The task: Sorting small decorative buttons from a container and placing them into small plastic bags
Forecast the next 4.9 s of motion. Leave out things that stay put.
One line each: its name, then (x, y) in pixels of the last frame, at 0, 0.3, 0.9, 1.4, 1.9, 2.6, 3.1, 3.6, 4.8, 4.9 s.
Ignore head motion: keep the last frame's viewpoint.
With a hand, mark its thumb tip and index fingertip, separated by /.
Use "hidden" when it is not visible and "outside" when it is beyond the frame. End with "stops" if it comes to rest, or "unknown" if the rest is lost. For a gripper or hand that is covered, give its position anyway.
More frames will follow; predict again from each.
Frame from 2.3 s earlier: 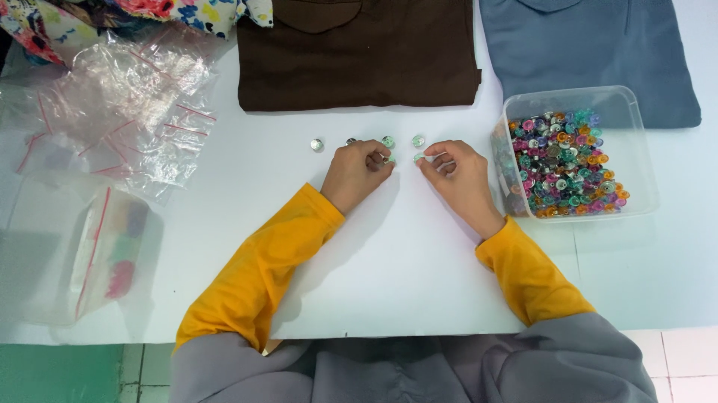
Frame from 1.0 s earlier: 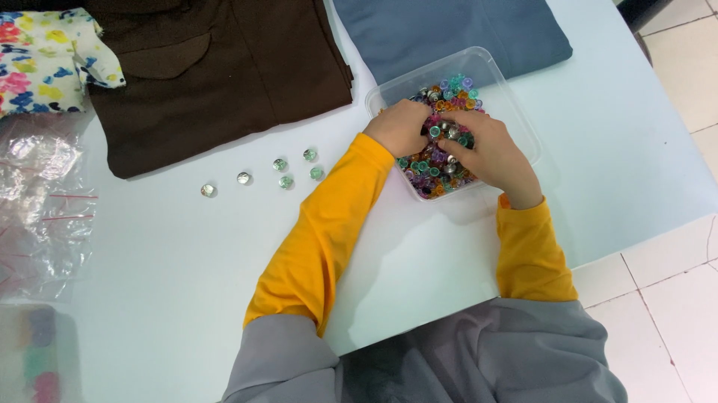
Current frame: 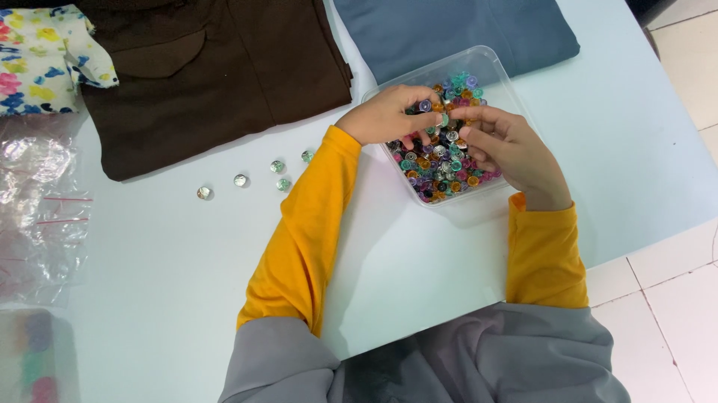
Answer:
shiny pale green button: (442, 119) (444, 128) (444, 119) (413, 92) (196, 207) (210, 223) (206, 220) (194, 225) (203, 215) (204, 214)
shiny pale green button: hidden (468, 131) (464, 122) (447, 113) (271, 208) (244, 208) (242, 208) (238, 211) (243, 201) (243, 201)
left hand: (438, 118)/(445, 117) (445, 123)/(444, 119) (442, 118)/(439, 119) (413, 98)/(417, 84) (190, 211)/(196, 196) (204, 226)/(205, 218) (198, 223)/(198, 219) (198, 228)/(189, 219) (202, 215)/(188, 202) (250, 205)/(238, 190)
right hand: (465, 134)/(454, 113) (474, 134)/(457, 117) (469, 113)/(453, 114) (445, 117)/(445, 106) (269, 210)/(258, 206) (244, 205)/(243, 203) (241, 204)/(244, 202) (243, 218)/(237, 210) (290, 187)/(285, 168) (327, 170)/(327, 145)

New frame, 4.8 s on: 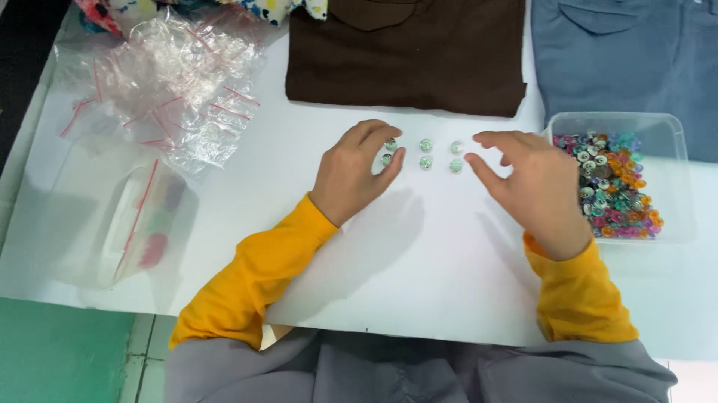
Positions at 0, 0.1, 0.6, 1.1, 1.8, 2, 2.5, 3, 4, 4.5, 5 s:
shiny pale green button: hidden hidden hidden hidden hidden hidden hidden (616, 175) (372, 134) (329, 140) (321, 139)
left hand: (399, 150)/(397, 134) (464, 158)/(466, 140) (577, 231)/(601, 171) (580, 169)/(595, 156) (597, 169)/(606, 156) (579, 181)/(578, 173) (574, 180)/(570, 178) (611, 154)/(631, 140) (317, 150)/(320, 143) (321, 150)/(318, 148) (321, 149)/(314, 150)
right hand: (474, 160)/(480, 142) (525, 158)/(535, 137) (602, 228)/(620, 169) (602, 182)/(610, 164) (637, 175)/(648, 159) (608, 194)/(615, 174) (615, 183)/(621, 181) (624, 177)/(623, 168) (380, 132)/(371, 128) (334, 137)/(329, 135) (324, 133)/(320, 131)

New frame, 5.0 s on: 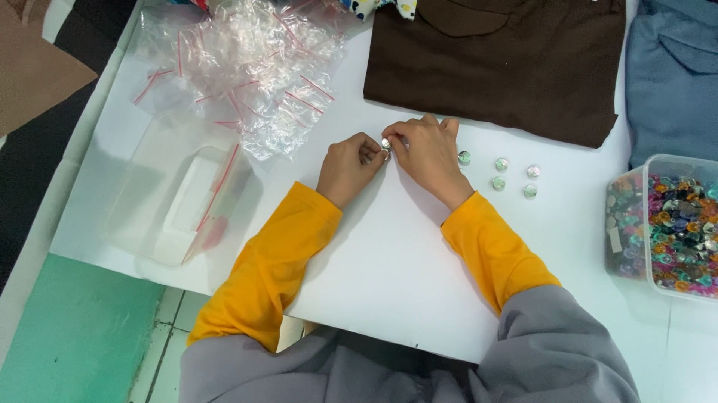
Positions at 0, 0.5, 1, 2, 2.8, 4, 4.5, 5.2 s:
small clear zip bag: hidden hidden (287, 133) (393, 177) (401, 180) (421, 165) (421, 174) (425, 186)
left hand: (384, 153)/(376, 153) (341, 150)/(338, 143) (299, 158)/(298, 152) (392, 211)/(386, 188) (413, 172)/(416, 164) (427, 173)/(428, 141) (428, 180)/(432, 152) (435, 196)/(443, 167)
right hand: (391, 137)/(387, 135) (363, 150)/(358, 143) (308, 160)/(298, 138) (417, 173)/(412, 171) (452, 178)/(437, 161) (428, 175)/(436, 157) (441, 175)/(419, 162) (430, 166)/(432, 162)

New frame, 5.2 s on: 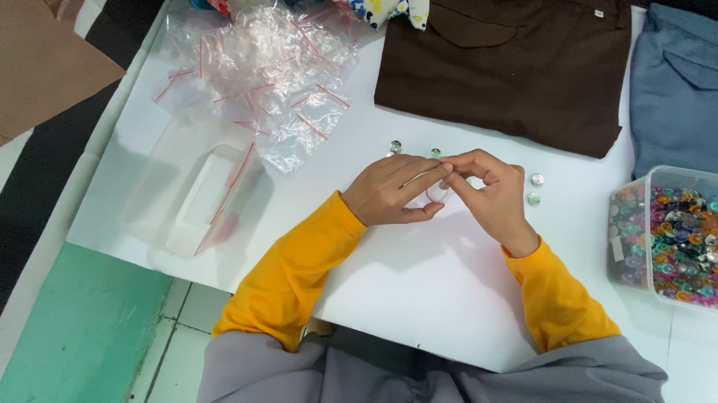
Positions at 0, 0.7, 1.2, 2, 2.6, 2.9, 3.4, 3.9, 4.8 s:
small clear zip bag: (433, 188) (450, 172) (443, 167) (395, 145) (379, 118) (403, 146) (422, 164) (389, 126) (442, 180)
shiny pale green button: hidden hidden (429, 170) (429, 170) (429, 170) (429, 170) (429, 170) (429, 170) (457, 174)
shiny pale green button: (396, 146) hidden hidden hidden (396, 163) (452, 141) (433, 162) hidden hidden
shiny pale green button: (390, 154) hidden hidden hidden hidden (454, 144) (433, 167) hidden hidden
left hand: (442, 199)/(452, 169) (426, 207)/(428, 151) (410, 166)/(415, 151) (418, 162)/(409, 117) (393, 131)/(380, 96) (418, 159)/(410, 118) (436, 183)/(434, 137) (394, 128)/(386, 95) (455, 197)/(450, 150)
right hand: (439, 168)/(441, 164) (475, 152)/(478, 144) (473, 153)/(475, 145) (442, 154)/(439, 126) (399, 177)/(391, 169) (449, 148)/(445, 132) (443, 162)/(429, 150) (437, 172)/(433, 149) (460, 177)/(451, 164)

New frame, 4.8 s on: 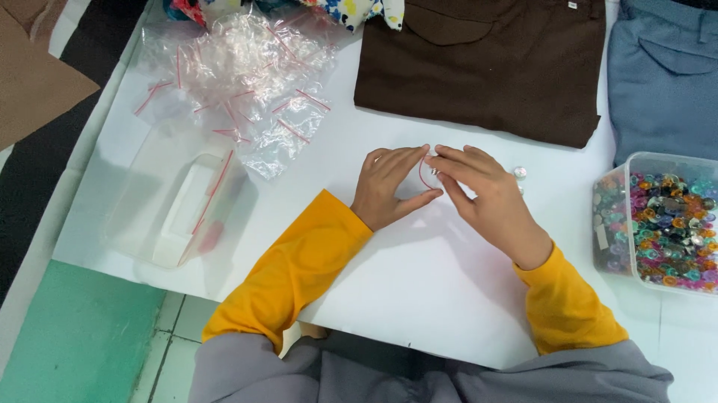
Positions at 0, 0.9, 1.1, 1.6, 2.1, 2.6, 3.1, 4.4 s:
small clear zip bag: (422, 177) (408, 130) (434, 152) (470, 165) (435, 135) (466, 175) stops
shiny pale green button: hidden (446, 175) (482, 171) hidden hidden hidden hidden hidden
shiny pale green button: (488, 166) (488, 166) (488, 166) (490, 166) (491, 166) (526, 155) hidden hidden
shiny pale green button: (519, 172) (519, 172) (519, 172) (519, 172) (519, 172) hidden hidden (493, 169)
shiny pale green button: (485, 184) (485, 184) hidden hidden hidden (532, 160) hidden hidden
shiny pale green button: (521, 191) (521, 191) (521, 191) (521, 191) hidden hidden hidden (499, 175)
shiny pale green button: hidden hidden (483, 174) (500, 184) hidden hidden hidden hidden
left hand: (436, 193)/(427, 148) (427, 139)/(409, 100) (452, 168)/(441, 123) (485, 180)/(478, 135) (453, 146)/(438, 106) (483, 191)/(479, 148) stops
right hand: (437, 173)/(426, 161) (451, 194)/(437, 180) (483, 177)/(480, 164) (511, 161)/(504, 142) (484, 188)/(477, 170) (525, 161)/(526, 149) (510, 171)/(503, 162) (497, 180)/(490, 168)

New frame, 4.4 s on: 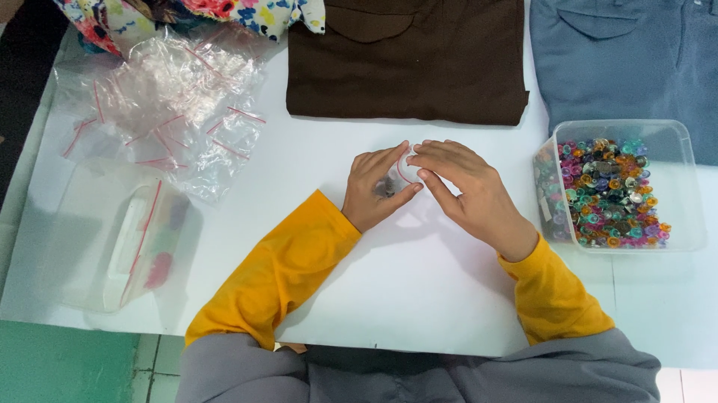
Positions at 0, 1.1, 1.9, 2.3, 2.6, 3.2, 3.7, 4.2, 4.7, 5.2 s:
small clear zip bag: (401, 174) (426, 138) (411, 146) (421, 142) (412, 144) (410, 155) (401, 145) (408, 155) (409, 149) (411, 147)
left hand: (420, 187)/(406, 142) (411, 164)/(409, 151) (402, 168)/(404, 159) (409, 168)/(407, 152) (416, 175)/(410, 154) (405, 167)/(404, 162) (400, 159)/(399, 156) (412, 169)/(411, 156) (416, 180)/(408, 154) (415, 180)/(409, 156)
right hand: (417, 171)/(408, 159) (419, 165)/(412, 146) (415, 171)/(412, 157) (425, 155)/(421, 159) (424, 158)/(419, 161) (409, 183)/(414, 168) (407, 180)/(417, 156) (411, 178)/(415, 161) (421, 167)/(420, 156) (425, 160)/(421, 159)

